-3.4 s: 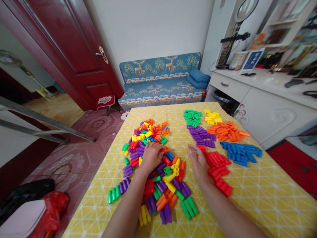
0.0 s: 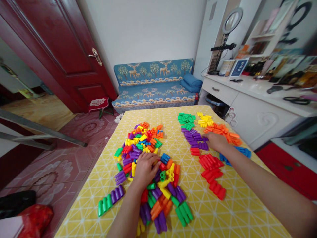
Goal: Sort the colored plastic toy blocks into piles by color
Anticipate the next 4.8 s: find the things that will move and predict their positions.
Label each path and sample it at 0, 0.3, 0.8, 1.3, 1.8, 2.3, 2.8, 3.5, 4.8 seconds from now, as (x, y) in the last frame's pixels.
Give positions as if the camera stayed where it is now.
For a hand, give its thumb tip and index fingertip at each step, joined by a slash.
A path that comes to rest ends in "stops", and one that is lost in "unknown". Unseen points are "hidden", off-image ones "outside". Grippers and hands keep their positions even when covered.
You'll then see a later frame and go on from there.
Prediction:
blue tube block: (165, 158) (165, 158) (165, 158) (165, 158) (164, 162) (188, 150) (248, 172) hidden (250, 174)
right hand: (208, 140)/(202, 137) (208, 139)/(205, 138) (197, 140)/(198, 143) (167, 168)/(163, 155) (165, 166)/(161, 157) (188, 153)/(190, 145) (250, 168)/(249, 164) (223, 159)/(217, 155) (221, 155)/(215, 151)

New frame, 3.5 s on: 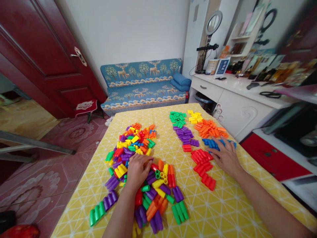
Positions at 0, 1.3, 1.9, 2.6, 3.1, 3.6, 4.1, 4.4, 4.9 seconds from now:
left hand: (151, 161)/(154, 159) (151, 161)/(154, 159) (151, 161)/(154, 159) (150, 159)/(153, 158) (131, 161)/(136, 158) (155, 216)/(147, 183) (149, 171)/(146, 160) (147, 168)/(149, 163) (150, 170)/(149, 164)
right hand: (213, 152)/(207, 149) (210, 148)/(205, 145) (210, 153)/(205, 148) (192, 154)/(187, 151) (161, 174)/(160, 162) (152, 173)/(147, 162) (149, 172)/(147, 169) (150, 170)/(149, 163) (151, 166)/(148, 159)

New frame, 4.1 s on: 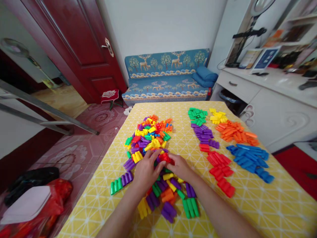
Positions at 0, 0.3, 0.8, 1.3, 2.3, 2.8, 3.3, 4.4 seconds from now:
red tube block: (166, 158) (167, 157) (165, 155) (188, 146) (215, 147) stops
orange tube block: hidden hidden hidden (181, 164) (181, 164) (181, 164) (181, 163) (246, 131)
left hand: (164, 162)/(162, 151) (163, 158)/(165, 154) (164, 161)/(164, 155) (163, 161)/(164, 159) (163, 160)/(164, 159) (160, 158)/(163, 156) stops
right hand: (163, 162)/(161, 160) (165, 161)/(164, 155) (167, 158)/(164, 150) (187, 148)/(188, 142) (215, 144)/(216, 143) (192, 155)/(188, 151) (179, 168)/(177, 158) (242, 131)/(240, 129)

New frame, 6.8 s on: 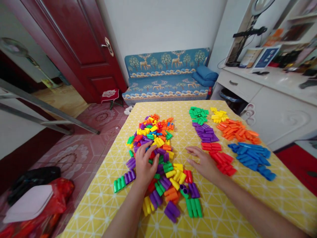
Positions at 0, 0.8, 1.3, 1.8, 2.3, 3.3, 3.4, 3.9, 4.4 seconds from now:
orange tube block: (167, 147) (171, 149) (224, 127) (240, 123) (238, 121) hidden hidden hidden hidden
pile of mixed-color blocks: (155, 163) (155, 163) (155, 163) (155, 163) (155, 163) (154, 161) (154, 161) (154, 157) (152, 156)
left hand: (158, 154)/(157, 146) (161, 156)/(161, 150) (160, 156)/(160, 150) (159, 155)/(160, 150) (159, 155)/(160, 151) (157, 154)/(159, 151) (157, 152)/(159, 149) (140, 130)/(149, 131) (134, 221)/(129, 173)
right hand: (189, 158)/(186, 148) (167, 152)/(166, 150) (220, 126)/(223, 124) (236, 121)/(240, 123) (236, 122)/(237, 120) (174, 171)/(175, 152) (169, 160)/(171, 144) (166, 141)/(169, 130) (177, 229)/(175, 177)

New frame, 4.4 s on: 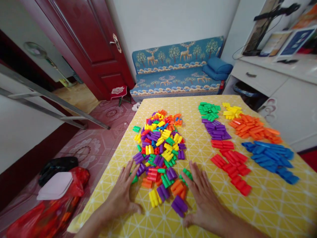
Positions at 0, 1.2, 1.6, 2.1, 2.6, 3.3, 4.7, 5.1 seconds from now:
green tube block: hidden hidden (172, 133) (173, 136) (212, 110) (206, 112) hidden hidden
purple tube block: hidden hidden hidden hidden (184, 139) (184, 139) (188, 149) (191, 142)
orange tube block: hidden hidden hidden hidden (179, 144) (179, 144) (179, 151) (184, 142)
pile of mixed-color blocks: (160, 152) (161, 136) stops
left hand: (143, 210)/(138, 167) (154, 123)/(149, 120) (166, 131)/(164, 127) (168, 135)/(169, 131) (166, 135)/(168, 131) stops
right hand: (185, 223)/(182, 174) (169, 137)/(177, 123) (172, 138)/(170, 129) (174, 138)/(170, 134) (211, 109)/(212, 109) (203, 117)/(203, 114) (187, 154)/(184, 147) (189, 146)/(188, 141)

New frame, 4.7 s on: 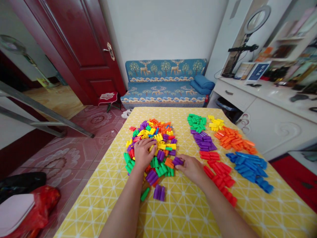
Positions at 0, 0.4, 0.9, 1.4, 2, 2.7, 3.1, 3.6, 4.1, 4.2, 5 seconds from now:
purple tube block: (178, 161) (182, 154) (174, 154) (173, 157) (175, 154) (192, 140) (206, 132) (203, 134) hidden hidden hidden
orange tube block: (169, 163) (174, 154) (165, 152) (167, 151) (157, 150) (158, 149) (158, 149) (158, 149) (158, 149) (157, 147) (160, 152)
yellow tube block: hidden hidden hidden hidden hidden (172, 147) (172, 147) (172, 147) (176, 144) (175, 144) (168, 152)
left hand: (156, 145)/(158, 143) (156, 145)/(158, 143) (166, 156)/(165, 145) (168, 150)/(167, 152) (152, 148)/(158, 146) (161, 150)/(160, 145) (161, 150)/(160, 145) (161, 150)/(160, 145) (160, 149)/(160, 143) (159, 148)/(160, 142) (153, 142)/(153, 137)
right hand: (177, 166)/(175, 159) (180, 158)/(179, 152) (172, 157)/(174, 151) (175, 155)/(174, 153) (174, 157)/(177, 154) (191, 141)/(193, 138) (204, 133)/(205, 131) (180, 143)/(176, 140) (177, 148)/(177, 146) (177, 148)/(177, 147) (172, 154)/(171, 150)

